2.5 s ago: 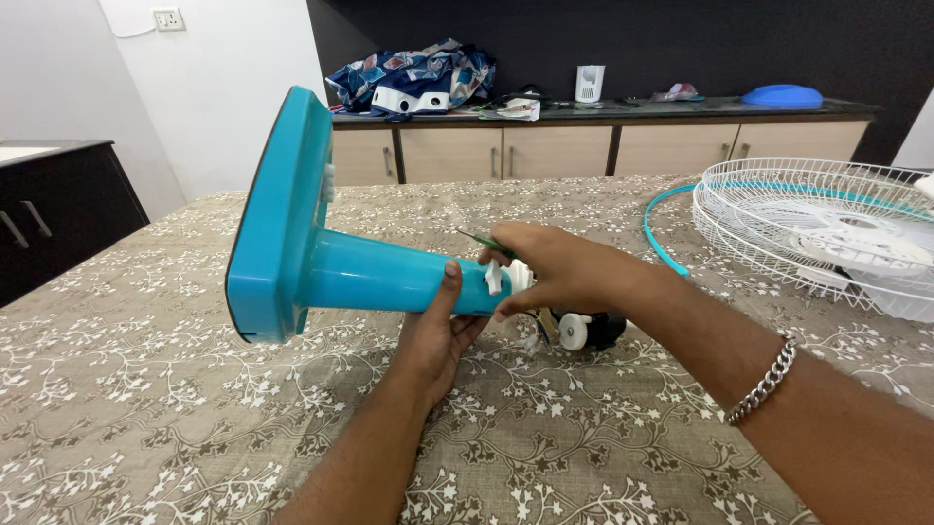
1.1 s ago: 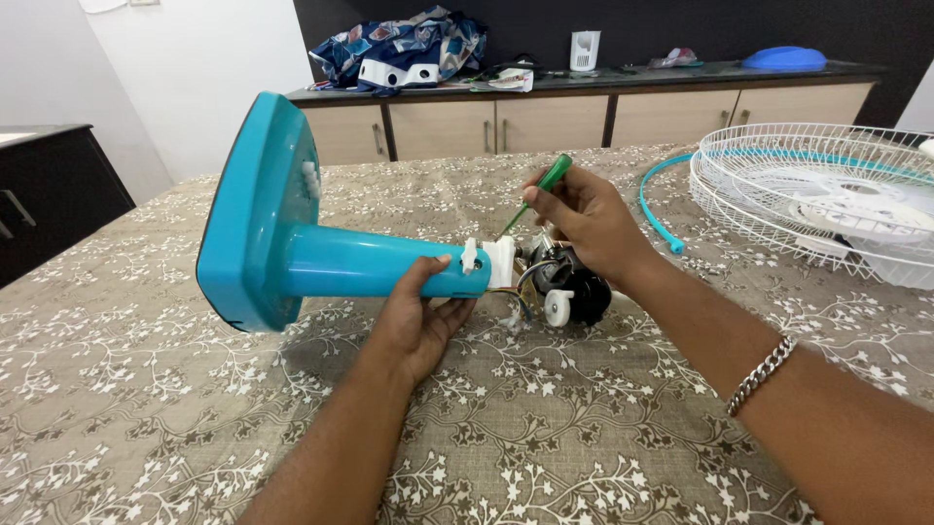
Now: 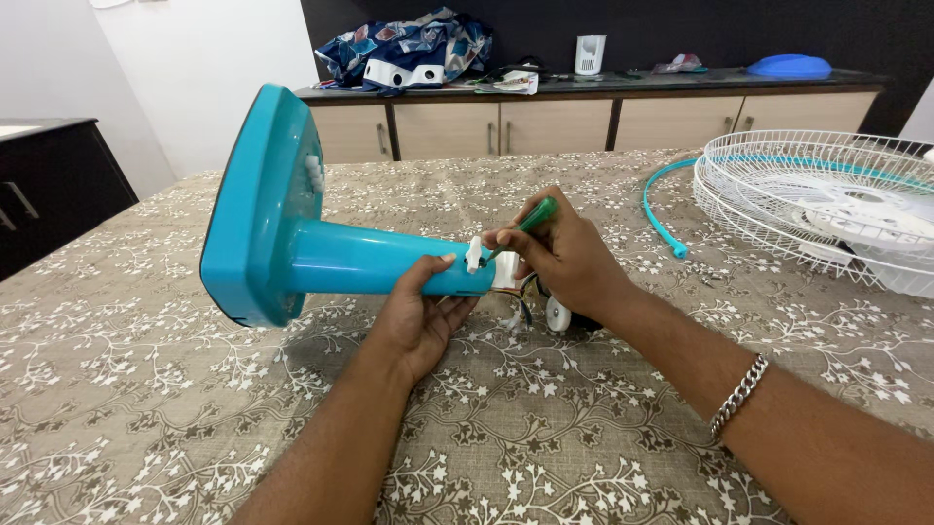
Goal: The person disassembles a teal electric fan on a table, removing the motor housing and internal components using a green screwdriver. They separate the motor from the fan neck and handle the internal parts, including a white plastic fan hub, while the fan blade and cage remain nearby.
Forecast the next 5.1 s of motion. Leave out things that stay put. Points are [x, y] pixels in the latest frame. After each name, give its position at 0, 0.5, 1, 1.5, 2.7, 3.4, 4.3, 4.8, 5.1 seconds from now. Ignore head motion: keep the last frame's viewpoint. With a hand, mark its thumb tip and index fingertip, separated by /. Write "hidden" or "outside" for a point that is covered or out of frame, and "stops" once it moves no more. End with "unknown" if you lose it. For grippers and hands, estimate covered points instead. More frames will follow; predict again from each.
green screwdriver: [525, 225] [516, 223] [500, 238] [496, 237] [505, 226] [505, 220] [501, 226] [505, 220] [510, 219]
right hand: [506, 234]/[521, 225] [508, 232]/[510, 185] [504, 236]/[485, 195] [507, 241]/[490, 199] [508, 219]/[502, 162] [503, 225]/[493, 173] [516, 228]/[491, 179] [499, 227]/[506, 193] [521, 208]/[503, 175]

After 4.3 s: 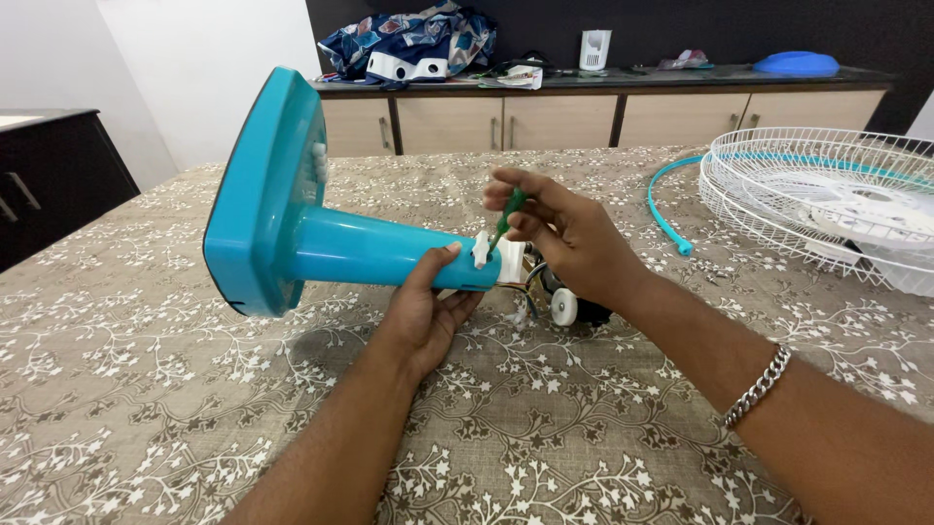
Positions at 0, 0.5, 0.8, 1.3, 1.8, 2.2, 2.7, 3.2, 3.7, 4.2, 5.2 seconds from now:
green screwdriver: [505, 220] [509, 215] [514, 214] [513, 218] [505, 217] [504, 219] [510, 208] [519, 208] [517, 211] [514, 202] [519, 201]
right hand: [520, 223]/[496, 173] [503, 221]/[511, 187] [526, 203]/[508, 169] [520, 213]/[514, 194] [518, 215]/[493, 171] [520, 226]/[496, 187] [513, 216]/[513, 186] [518, 211]/[507, 161] [519, 217]/[513, 195] [508, 211]/[511, 170] [512, 210]/[519, 180]

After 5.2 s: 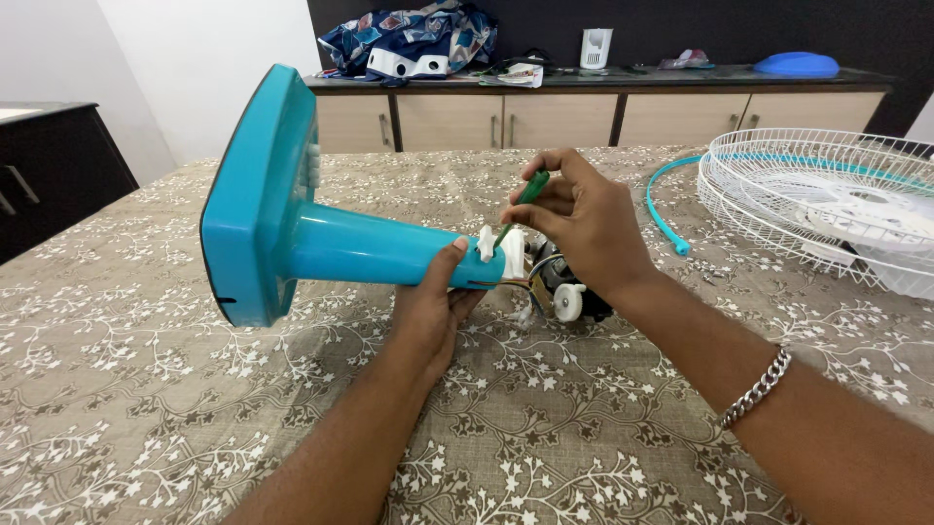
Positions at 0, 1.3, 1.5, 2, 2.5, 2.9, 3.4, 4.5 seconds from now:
teal fan stand with attached motor: [343, 245] [343, 244] [342, 242] [342, 245] [343, 244] [345, 242] [347, 248] [354, 194]
green screwdriver: [524, 200] [511, 208] [498, 209] [507, 217] [504, 206] [500, 202] [598, 193] hidden
left hand: [458, 246]/[454, 243] [456, 249]/[450, 247] [456, 247]/[454, 246] [455, 247]/[453, 246] [455, 248]/[452, 247] [455, 245]/[453, 245] [450, 243]/[452, 249] [451, 194]/[458, 207]
right hand: [517, 209]/[524, 179] [508, 214]/[505, 176] [501, 222]/[491, 165] [519, 219]/[514, 190] [508, 206]/[513, 179] [499, 201]/[517, 181] [578, 184]/[593, 162] [561, 245]/[566, 275]

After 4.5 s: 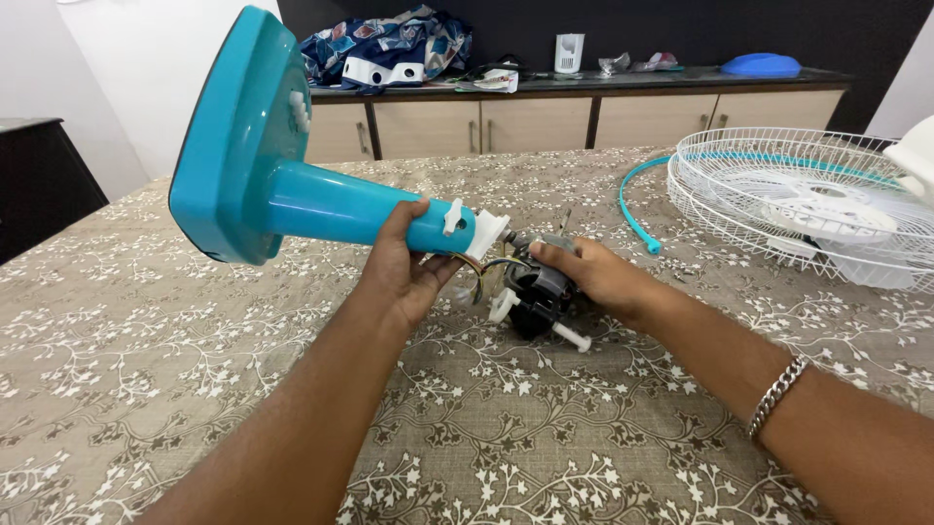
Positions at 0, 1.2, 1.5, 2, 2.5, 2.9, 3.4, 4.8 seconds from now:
teal fan stand with attached motor: [324, 204] [319, 258] [327, 249] [333, 246] [337, 248] [285, 260] [274, 267] [285, 260]
white plastic motor housing: [916, 157] [916, 157] [916, 157] outside outside [931, 157] hidden [684, 327]
left hand: [422, 201]/[432, 213] [404, 247]/[421, 266] [403, 242]/[421, 258] [416, 238]/[445, 252] [424, 243]/[450, 249] [379, 247]/[399, 249] [369, 250]/[396, 251] [600, 267]/[576, 231]
right hand: [535, 248]/[542, 278] [540, 233]/[537, 272] [571, 216]/[574, 227] [893, 150]/outside [901, 176]/outside [883, 177]/[924, 150] [839, 172]/[869, 135] [748, 344]/[760, 308]

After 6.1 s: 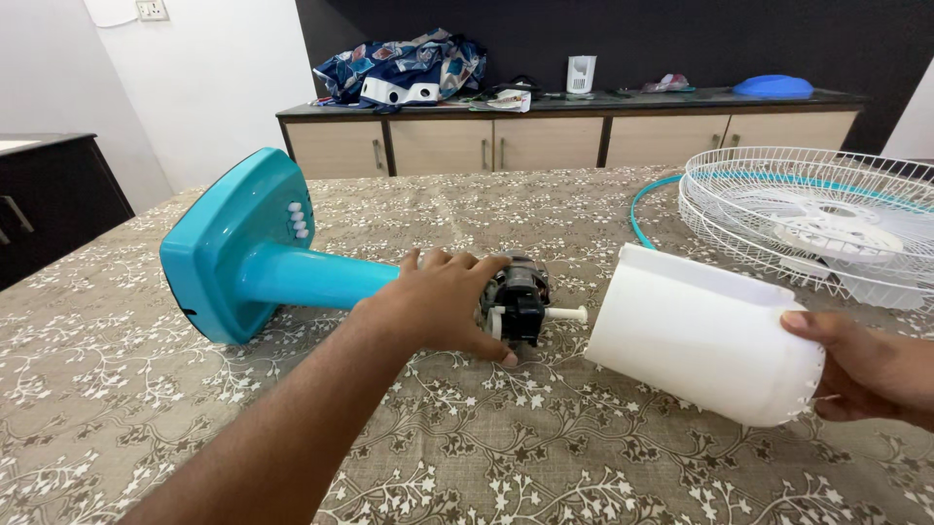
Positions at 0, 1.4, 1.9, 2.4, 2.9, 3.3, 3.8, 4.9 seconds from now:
teal fan stand with attached motor: [304, 277] [309, 275] [304, 279] [306, 276] [303, 279] [293, 279] [282, 292] [297, 259]
white plastic motor housing: [703, 337] [621, 332] [766, 292] [928, 163] [916, 174] [903, 186] stops
left hand: [507, 370]/[503, 256] [378, 263]/[375, 286] [384, 261]/[410, 273] [393, 267]/[427, 278] [394, 258]/[424, 281] [389, 268]/[427, 277] [383, 263]/[433, 260] [417, 253]/[417, 254]
right hand: [778, 315]/[781, 361] [646, 428]/[682, 289] [755, 365]/[775, 276] unknown

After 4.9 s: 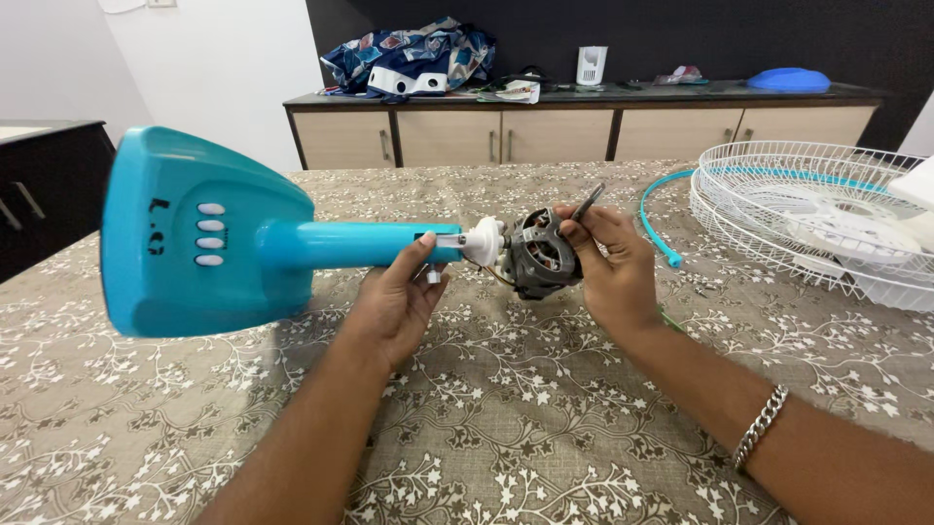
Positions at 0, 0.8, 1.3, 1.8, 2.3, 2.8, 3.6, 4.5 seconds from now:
teal fan stand with attached motor: [304, 245] [300, 246] [287, 256] [286, 248] stops
round white perforated motor cover plate: [851, 230] [851, 230] [851, 230] [857, 231] [860, 231] [855, 225] [839, 227] [699, 94]
left hand: [425, 241]/[425, 242] [533, 315]/[488, 191] [530, 316]/[495, 233] [527, 314]/[491, 232] [532, 316]/[493, 232] [530, 313]/[493, 231] [534, 317]/[484, 241] [534, 314]/[469, 224]
right hand: [565, 230]/[558, 214] [542, 249]/[534, 233] [550, 258]/[537, 241] [719, 177]/[744, 181] [838, 222]/[889, 234] [834, 234]/[881, 247] [834, 234]/[874, 249] [738, 113]/[737, 110]

